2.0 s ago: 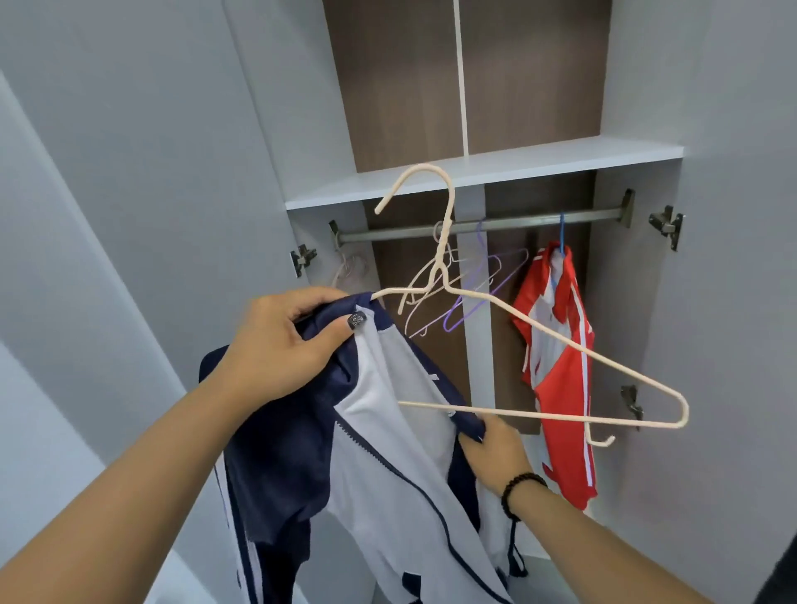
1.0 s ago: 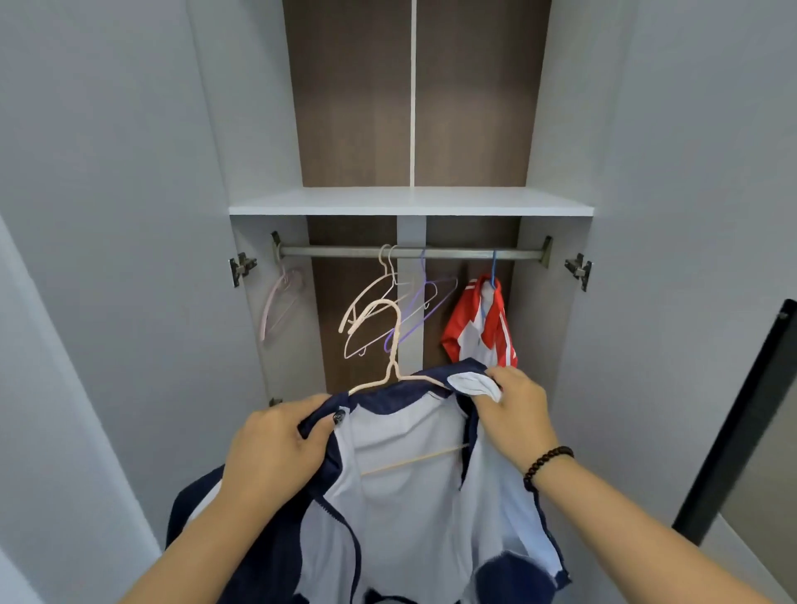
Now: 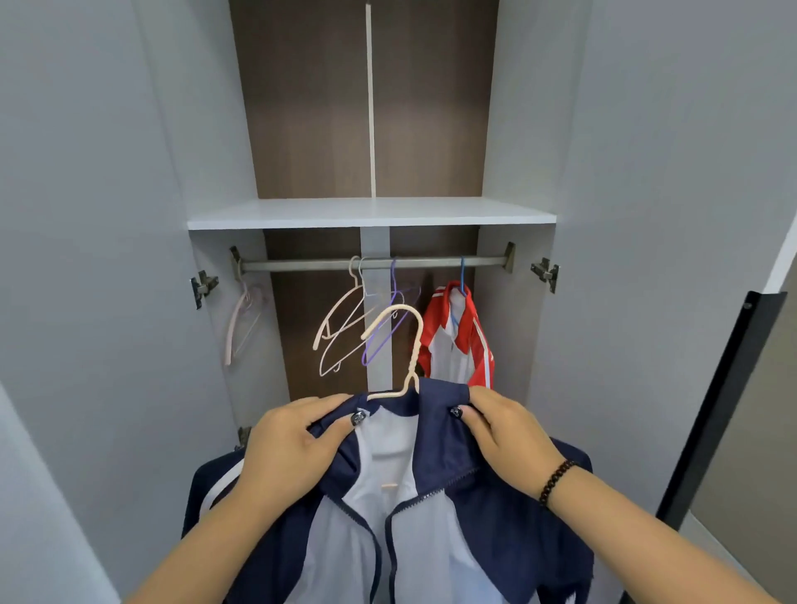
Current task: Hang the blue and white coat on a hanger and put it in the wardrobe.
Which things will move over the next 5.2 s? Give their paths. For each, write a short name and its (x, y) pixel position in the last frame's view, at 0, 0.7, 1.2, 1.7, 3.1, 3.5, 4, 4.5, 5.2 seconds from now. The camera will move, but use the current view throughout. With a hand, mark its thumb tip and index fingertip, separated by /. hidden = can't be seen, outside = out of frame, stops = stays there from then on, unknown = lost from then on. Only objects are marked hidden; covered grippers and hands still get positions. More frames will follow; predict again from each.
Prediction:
navy and white zip jacket: (398, 511) (454, 430) (475, 374) (450, 345) (431, 345) (442, 356) (444, 365) (423, 378) (407, 414)
cream plastic hanger: (411, 384) (469, 331) (473, 301) (453, 266) (426, 280) stops
left hand: (356, 414)/(365, 386) (427, 366)/(427, 346) (454, 353)/(445, 345) (417, 319)/(408, 312) (411, 334)/(399, 326) (413, 363)/(401, 373) (423, 388)/(406, 385) (384, 402)/(378, 415) (356, 466)/(343, 495)
right hand: (460, 407)/(456, 411) (505, 364)/(510, 380) (494, 326)/(499, 338) (455, 290)/(457, 296) (463, 331)/(467, 301) (473, 347)/(482, 324) (452, 382)/(449, 378) (421, 417)/(426, 427) (407, 589)/(406, 575)

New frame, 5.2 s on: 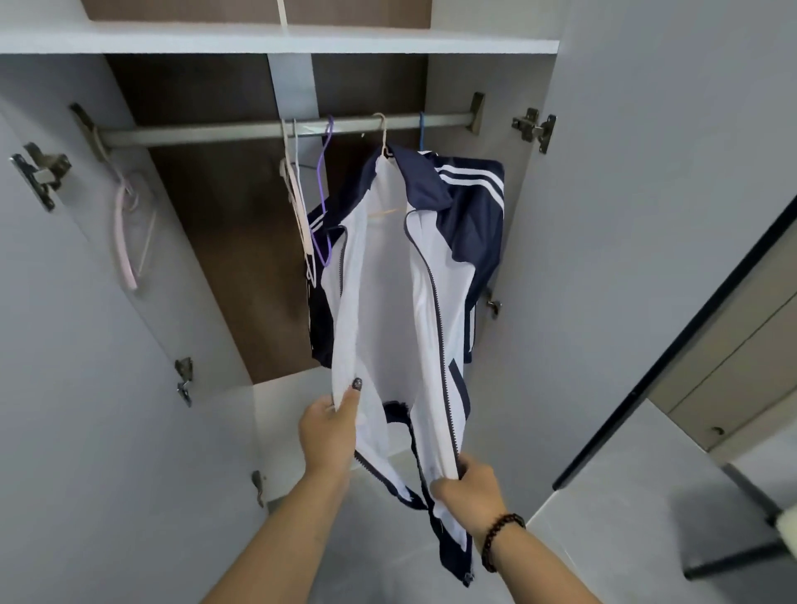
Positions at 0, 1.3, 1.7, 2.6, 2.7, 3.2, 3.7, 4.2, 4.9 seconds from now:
navy and white zip jacket: (405, 318) (486, 330) (474, 321) (472, 322) (476, 329) (484, 330) (477, 329) (471, 323) (467, 319)
left hand: (355, 385)/(349, 420) (497, 483)/(484, 477) (488, 521)/(498, 532) (493, 507)/(482, 501) (496, 512)/(488, 505) (503, 510)/(477, 506) (495, 500)/(464, 512) (478, 484)/(448, 505) (469, 491)/(452, 509)
right hand: (438, 491)/(433, 478) (495, 558)/(513, 548) (503, 529)/(514, 542) (529, 543)/(524, 519) (526, 554)/(512, 539) (522, 549)/(505, 497) (507, 535)/(502, 490) (505, 525)/(498, 490) (494, 496)/(503, 496)

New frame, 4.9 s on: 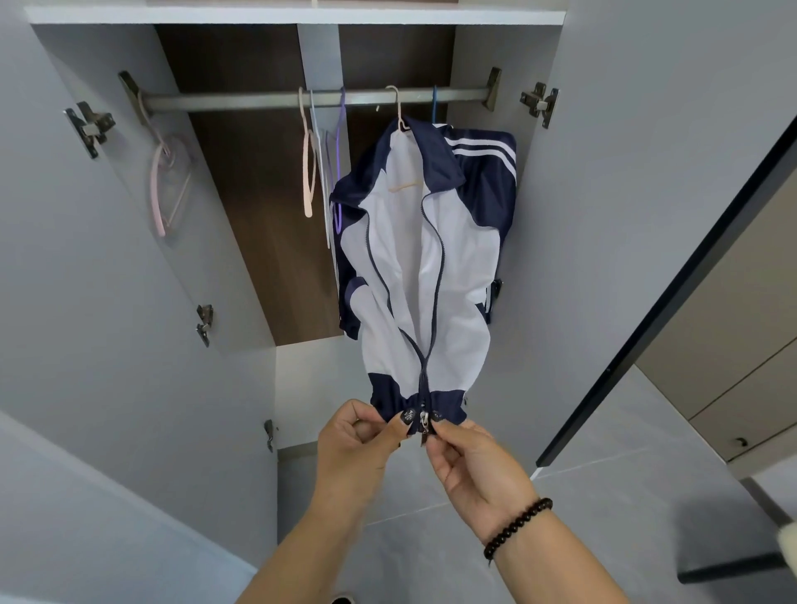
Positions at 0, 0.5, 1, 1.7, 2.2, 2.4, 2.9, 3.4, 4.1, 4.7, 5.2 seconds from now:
navy and white zip jacket: (421, 268) (401, 268) (356, 248) (322, 244) (362, 212) (384, 205) (392, 199) (385, 189) (377, 193) (375, 175) (368, 199)
left hand: (405, 415)/(386, 426) (380, 423)/(362, 430) (325, 396)/(310, 398) (269, 367)/(257, 368) (353, 301)/(349, 284) (376, 288)/(376, 282) (367, 286)/(360, 284) (375, 254)/(369, 250) (356, 253)/(353, 249) (366, 232)/(351, 236) (355, 241)/(337, 227)
right hand: (427, 422)/(432, 421) (406, 424)/(418, 436) (364, 370)/(369, 368) (374, 281)/(368, 279) (365, 270)/(367, 268) (382, 269)/(384, 266) (389, 232)/(389, 230) (384, 221)/(388, 214) (378, 229)/(378, 221) (365, 209)/(359, 207) (364, 190)/(360, 187)

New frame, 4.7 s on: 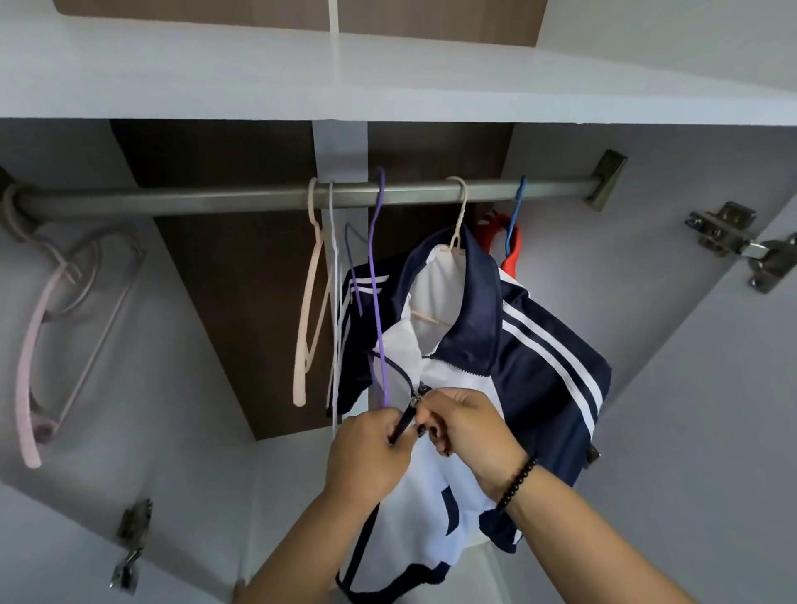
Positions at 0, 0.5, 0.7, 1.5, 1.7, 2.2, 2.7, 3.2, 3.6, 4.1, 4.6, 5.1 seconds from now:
navy and white zip jacket: (461, 380) (440, 407) (446, 395) (425, 396) (424, 338) (448, 399) (518, 412) (488, 355) (482, 375) (516, 415) stops
cream plastic hanger: (456, 240) (456, 240) (456, 240) (452, 223) (451, 218) (508, 216) (545, 215) (544, 214) (544, 214) (544, 214) (544, 214) hidden
red and white jacket on blue hanger: (504, 243) (504, 243) (504, 243) (484, 308) (475, 349) (526, 392) (571, 404) (531, 396) (529, 414) stops
left hand: (415, 424)/(396, 450) (395, 431)/(362, 394) (395, 439)/(372, 404) (443, 353)/(432, 331) (463, 348)/(429, 303) (494, 324)/(489, 275) (580, 331)/(552, 301) (564, 395)/(555, 368) (550, 531)/(553, 488) outside outside unknown
right hand: (425, 407)/(421, 426) (423, 371)/(422, 379) (422, 381)/(411, 400) (467, 295)/(477, 311) (491, 309)/(515, 291) (567, 310)/(559, 305) (607, 330)/(593, 320) (630, 414)/(609, 392) (648, 563)/(628, 506) outside outside unknown

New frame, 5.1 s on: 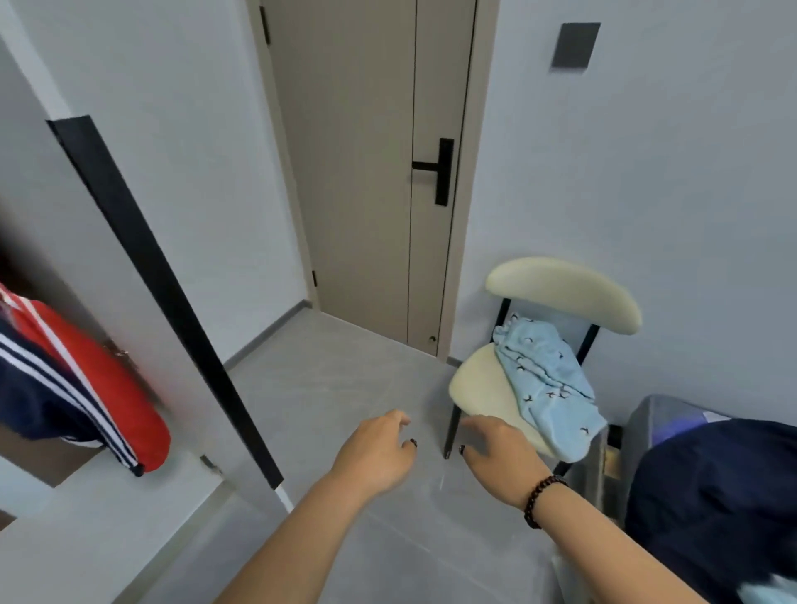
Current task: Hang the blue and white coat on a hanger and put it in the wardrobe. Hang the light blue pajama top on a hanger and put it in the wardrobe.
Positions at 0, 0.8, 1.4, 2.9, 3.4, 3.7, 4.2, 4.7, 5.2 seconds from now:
light blue pajama pants: (548, 384) (548, 384) (544, 379) (540, 350) (559, 363) stops
light blue pajama top: (770, 592) (770, 592) (770, 592) (770, 592) (770, 592) (770, 592) outside outside outside
left hand: (410, 436)/(407, 414) (470, 329)/(472, 321) (502, 316)/(498, 315) (530, 323)/(530, 322) (584, 374)/(587, 370) (661, 416)/(666, 416) (761, 513)/(761, 516) (749, 506)/(753, 509) (732, 429)/(731, 417)
right hand: (463, 446)/(458, 418) (527, 339)/(529, 333) (543, 325)/(543, 327) (532, 365)/(530, 359) (597, 412)/(596, 408) (675, 461)/(673, 457) (767, 587)/(795, 584) (769, 541)/(781, 541) (743, 364)/(742, 365)

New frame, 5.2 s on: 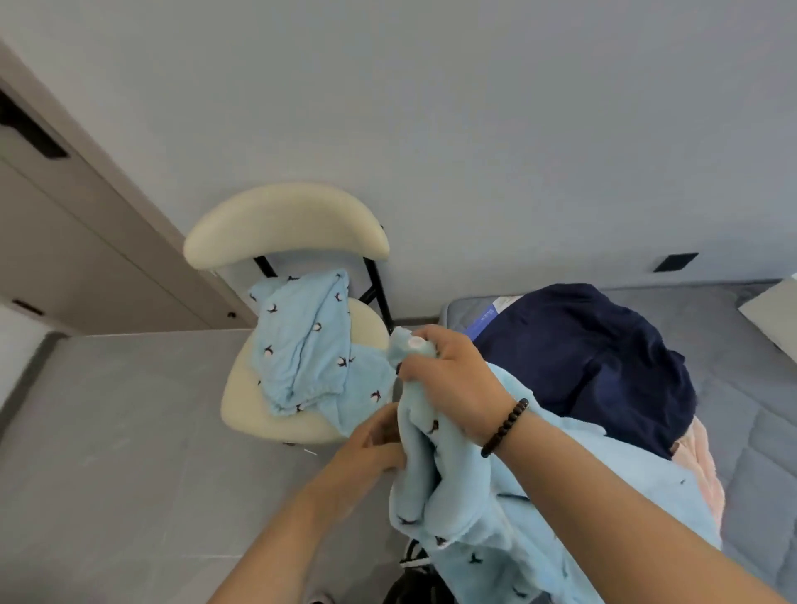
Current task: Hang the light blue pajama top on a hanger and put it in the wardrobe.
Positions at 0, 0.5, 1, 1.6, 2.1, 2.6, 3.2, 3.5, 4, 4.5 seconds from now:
left hand: (417, 461)/(426, 424) outside/(161, 543) unknown
right hand: (402, 366)/(403, 364) outside unknown

